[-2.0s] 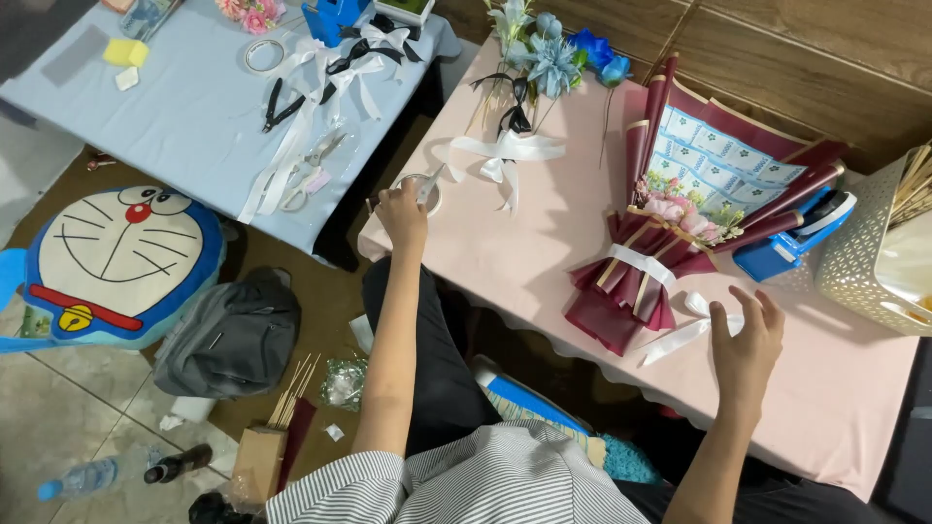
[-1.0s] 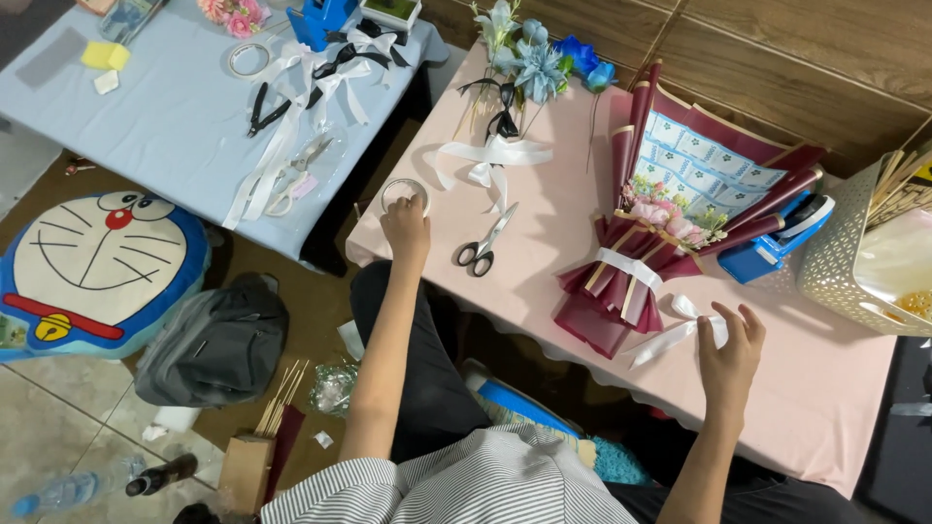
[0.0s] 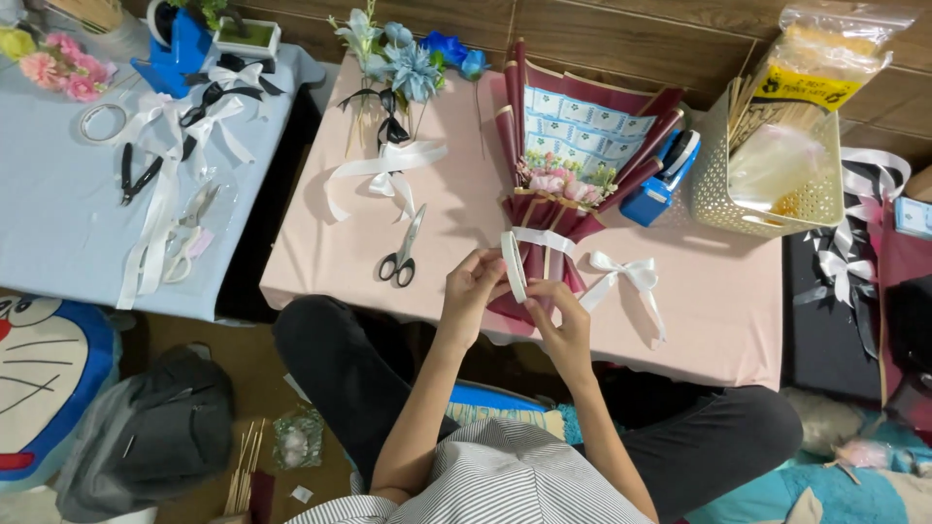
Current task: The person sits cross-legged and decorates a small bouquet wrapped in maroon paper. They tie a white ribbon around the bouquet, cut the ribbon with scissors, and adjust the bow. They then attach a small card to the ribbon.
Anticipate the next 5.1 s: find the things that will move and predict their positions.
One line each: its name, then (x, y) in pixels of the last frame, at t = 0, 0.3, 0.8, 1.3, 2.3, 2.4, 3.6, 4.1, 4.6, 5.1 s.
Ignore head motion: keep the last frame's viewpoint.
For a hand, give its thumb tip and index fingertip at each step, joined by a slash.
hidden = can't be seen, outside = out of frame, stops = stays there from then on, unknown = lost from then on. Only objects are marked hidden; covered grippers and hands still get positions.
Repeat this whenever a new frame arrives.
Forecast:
white tape roll: (513, 266) (518, 277) (526, 275) (553, 251) (537, 256) (533, 255) (536, 258) (531, 257) (528, 256) (509, 264)
left hand: (509, 257)/(515, 252) (506, 266)/(502, 251) (514, 263)/(513, 253) (523, 282)/(536, 263) (540, 281)/(535, 270) (540, 272)/(534, 263) (535, 298)/(532, 292) (533, 299)/(530, 288) (525, 296)/(530, 284) (517, 304)/(520, 260)
right hand: (525, 298)/(522, 293) (537, 300)/(527, 298) (552, 286)/(534, 270) (575, 259)/(565, 252) (557, 263)/(544, 249) (533, 283)/(530, 264) (564, 276)/(569, 248) (548, 281)/(554, 263) (546, 279)/(552, 273) (518, 278)/(519, 272)

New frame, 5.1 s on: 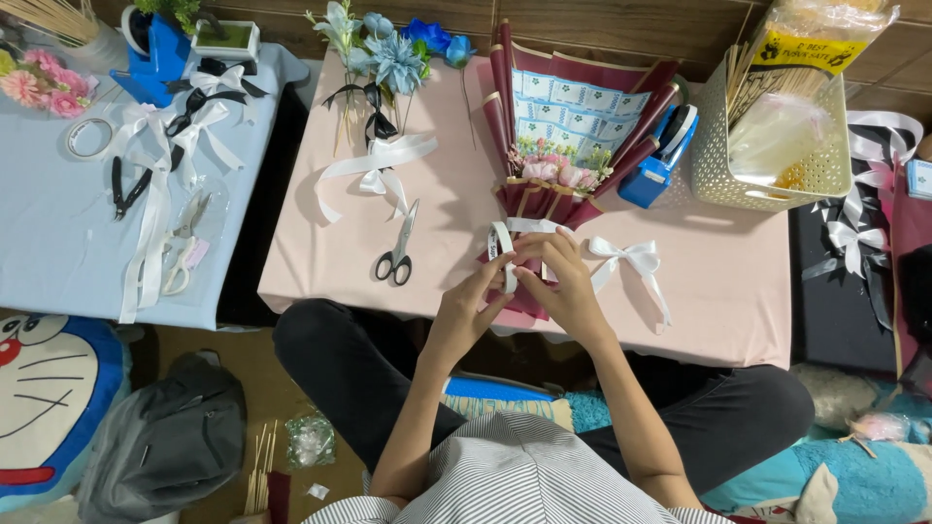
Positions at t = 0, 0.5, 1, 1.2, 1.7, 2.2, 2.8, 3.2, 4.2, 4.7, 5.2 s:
black-handled scissors: (400, 247) (400, 247) (396, 241) (404, 240) (432, 260) (469, 262) (566, 260) (560, 268) (536, 243) (430, 222) (424, 227)
white tape roll: (502, 256) (446, 270) (320, 276) (334, 275) (378, 265) (399, 249) (481, 251) (500, 273) (443, 253) (340, 246) (354, 242)
left hand: (515, 296)/(515, 250) (467, 299)/(442, 248) (330, 286)/(305, 260) (342, 285)/(317, 256) (386, 274)/(365, 237) (407, 261)/(394, 218) (487, 270)/(488, 222) (505, 289)/(513, 243) (435, 277)/(418, 205) (334, 253)/(308, 215) (377, 243)/(361, 205)
right hand: (513, 269)/(514, 263) (460, 257)/(456, 221) (386, 287)/(387, 275) (400, 283)/(393, 272) (448, 267)/(439, 275) (470, 289)/(478, 292) (573, 297)/(571, 261) (586, 294)/(571, 265) (540, 274)/(533, 231) (436, 250)/(426, 197) (437, 256)/(441, 233)

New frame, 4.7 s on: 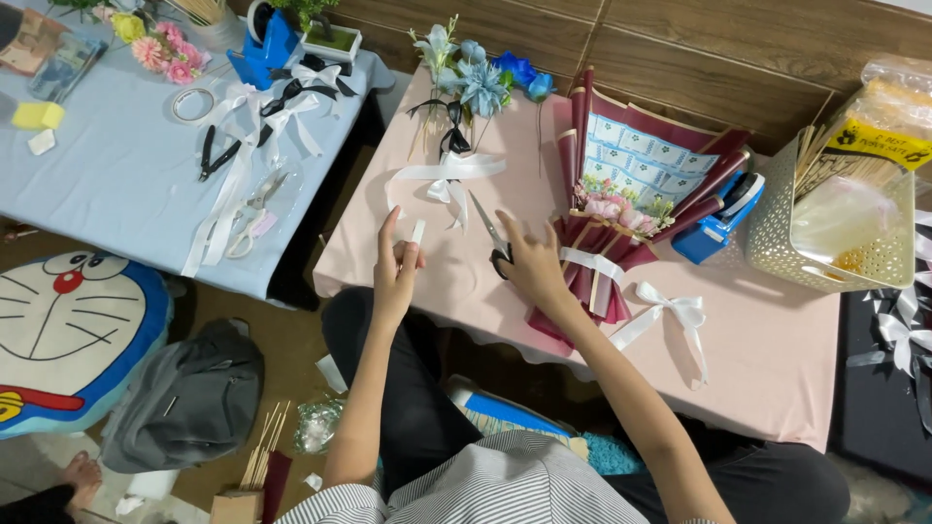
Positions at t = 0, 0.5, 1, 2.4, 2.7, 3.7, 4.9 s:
white tape roll: (415, 242) (420, 242) (434, 254) stops
white ribbon bow: (667, 306) (667, 306) (667, 306) (691, 298) (708, 281) (619, 289) (603, 271)
left hand: (412, 246)/(397, 208) (443, 247)/(436, 209) (500, 250)/(522, 236) (566, 295)/(575, 262) (606, 282)/(620, 260) (608, 296)/(632, 237) (592, 277)/(581, 277)
right hand: (494, 264)/(496, 213) (487, 271)/(496, 251) (526, 236)/(522, 238) (688, 303)/(712, 267) (698, 283)/(777, 257) (610, 296)/(671, 224) (608, 284)/(613, 281)

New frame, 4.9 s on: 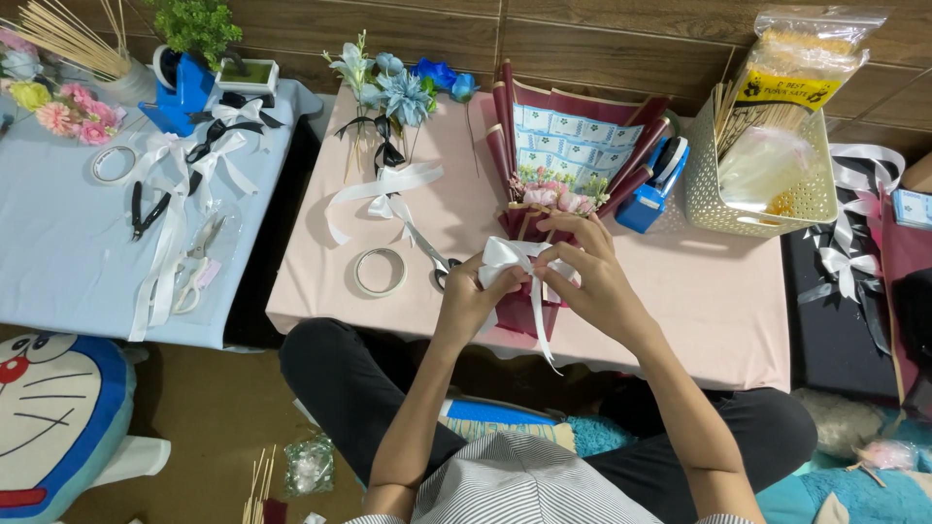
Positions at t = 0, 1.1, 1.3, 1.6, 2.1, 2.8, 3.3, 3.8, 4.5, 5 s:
white ribbon bow: (521, 262) (519, 260) (516, 263) (519, 262) (523, 265) (521, 250) (517, 246) (519, 246) (516, 240) (513, 240)
left hand: (519, 268)/(512, 270) (517, 265)/(518, 261) (525, 268)/(519, 257) (524, 269)/(520, 252) (522, 272)/(519, 259) (517, 259)/(508, 237) (517, 252)/(507, 252) (522, 256)/(515, 250) (512, 257)/(504, 233) (505, 254)/(498, 225)
right hand: (535, 273)/(539, 268) (532, 261)/(542, 262) (531, 261)/(540, 263) (531, 263)/(542, 263) (540, 262)/(550, 196) (519, 257)/(547, 189) (525, 254)/(530, 255) (533, 249)/(536, 254) (530, 241)/(530, 240) (532, 241)/(529, 242)

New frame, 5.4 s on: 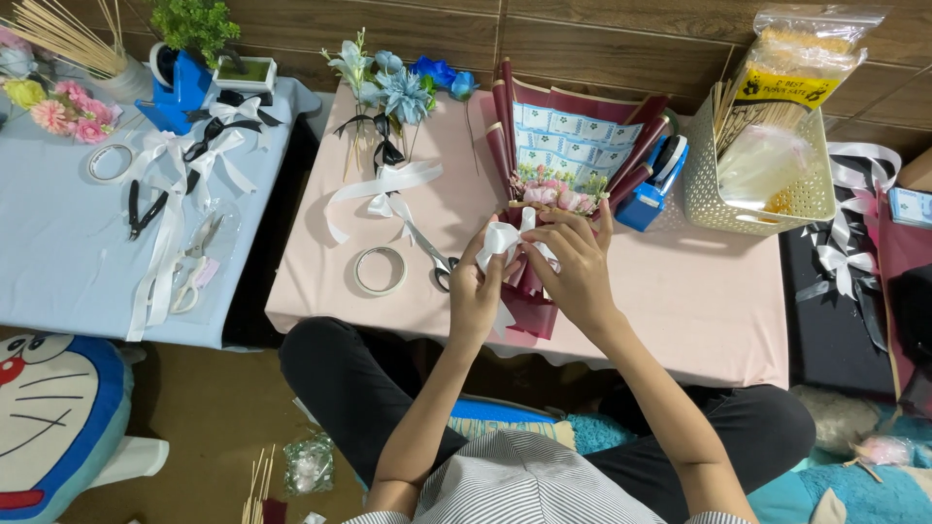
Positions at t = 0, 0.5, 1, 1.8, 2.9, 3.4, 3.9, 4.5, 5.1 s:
white ribbon bow: (514, 237) (511, 237) (509, 240) (491, 240) (538, 242) (555, 236) (560, 249) stops
left hand: (501, 248)/(492, 214) (499, 248)/(490, 213) (496, 250)/(488, 213) (477, 251)/(470, 220) (525, 262)/(518, 219) (570, 285)/(557, 237) (532, 238)/(525, 231) (537, 232)/(536, 223) (527, 235)/(516, 212)
right hand: (526, 241)/(526, 237) (524, 239)/(523, 238) (524, 237)/(528, 241) (597, 248)/(599, 252) (548, 262)/(548, 234) (573, 243)/(561, 232) (569, 251)/(565, 240) (608, 225)/(588, 202) (561, 248)/(557, 239)

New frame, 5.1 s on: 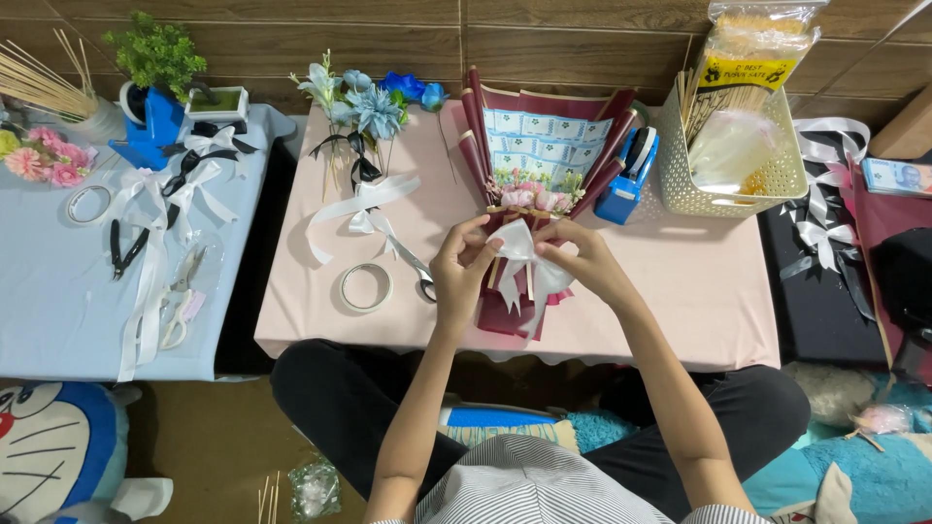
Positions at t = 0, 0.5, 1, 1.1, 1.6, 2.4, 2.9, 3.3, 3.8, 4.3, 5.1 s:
left hand: (498, 240)/(486, 219) (495, 238)/(484, 216) (496, 239)/(481, 212) (509, 243)/(484, 203) (505, 228)/(505, 230) (482, 243)/(477, 217) (543, 255)/(543, 235) (541, 260)/(537, 250) (536, 262)/(536, 250) (506, 215)/(525, 231) (515, 214)/(531, 221)
right hand: (533, 250)/(529, 242) (525, 259)/(527, 245) (532, 250)/(534, 237) (529, 251)/(531, 236) (536, 221)/(527, 209) (553, 243)/(556, 238) (549, 242)/(550, 236) (553, 243)/(554, 241) (556, 244)/(555, 230) (551, 237)/(549, 244) (544, 246)/(550, 253)

